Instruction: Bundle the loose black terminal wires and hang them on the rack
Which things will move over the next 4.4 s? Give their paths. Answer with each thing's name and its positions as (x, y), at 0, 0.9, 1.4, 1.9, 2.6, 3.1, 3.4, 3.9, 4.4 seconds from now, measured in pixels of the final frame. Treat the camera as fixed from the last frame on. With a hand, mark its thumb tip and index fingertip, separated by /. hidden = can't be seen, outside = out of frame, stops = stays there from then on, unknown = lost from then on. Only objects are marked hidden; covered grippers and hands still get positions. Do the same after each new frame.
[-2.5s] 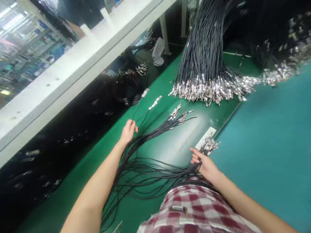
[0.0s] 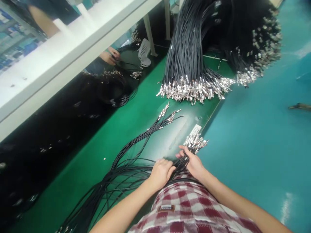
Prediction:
bundle of black terminal wires: (160, 173) (156, 163) (153, 164) (154, 161) (158, 163) (162, 171) (161, 169) (162, 162) (160, 172)
small bunch of black terminal wires: (144, 135) (143, 131) (141, 134) (139, 133) (146, 135) (146, 135) (147, 135) (151, 131) (146, 135)
left hand: (173, 164)/(171, 167) (154, 129)/(154, 130) (140, 135)/(139, 134) (138, 131)/(136, 134) (144, 146)/(146, 145) (160, 174)/(162, 176) (160, 146)/(159, 146) (158, 134)/(159, 135) (168, 159)/(171, 160)
right hand: (184, 146)/(181, 147) (177, 138)/(175, 139) (175, 143)/(176, 150) (176, 139)/(176, 147) (179, 139)/(176, 140) (185, 149)/(184, 143) (185, 144)/(183, 148) (185, 139)/(184, 144) (181, 143)/(179, 144)

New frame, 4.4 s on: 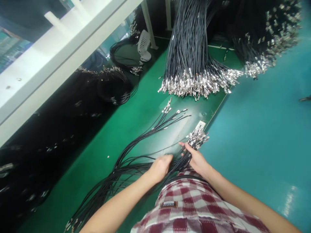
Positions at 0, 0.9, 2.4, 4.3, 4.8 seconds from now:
bundle of black terminal wires: (163, 173) (173, 167) (165, 156) (160, 155) (165, 148)
small bunch of black terminal wires: (147, 134) (147, 134) (156, 123) (149, 127) (158, 121)
left hand: (171, 160)/(174, 160) (191, 151)/(191, 150) (162, 120)/(163, 120) (176, 140)/(178, 142) (166, 120)/(167, 121)
right hand: (185, 143)/(182, 144) (199, 152)/(198, 161) (187, 135)/(187, 141) unknown

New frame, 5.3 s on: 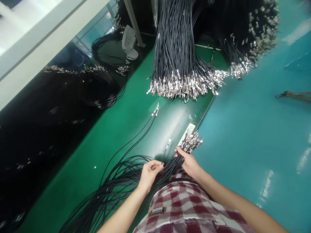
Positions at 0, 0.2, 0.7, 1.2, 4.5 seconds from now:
bundle of black terminal wires: (160, 175) (157, 178) (155, 168) (155, 172) hidden
small bunch of black terminal wires: (138, 138) (138, 138) (141, 131) (154, 154) hidden
left hand: (164, 164)/(163, 165) (171, 157)/(172, 157) (147, 127)/(147, 126) (161, 152)/(162, 153) unknown
right hand: (177, 147)/(176, 149) (178, 150)/(174, 149) (176, 142)/(176, 146) (173, 143)/(173, 143) unknown

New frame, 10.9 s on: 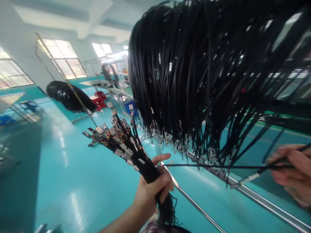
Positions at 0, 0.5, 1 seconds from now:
bundle of black terminal wires: (148, 170) (145, 175) (160, 176)
single black terminal wire: hidden (220, 178) (236, 185)
left hand: (169, 173)/(169, 156) (167, 180)/(167, 171) (184, 186)/(181, 177)

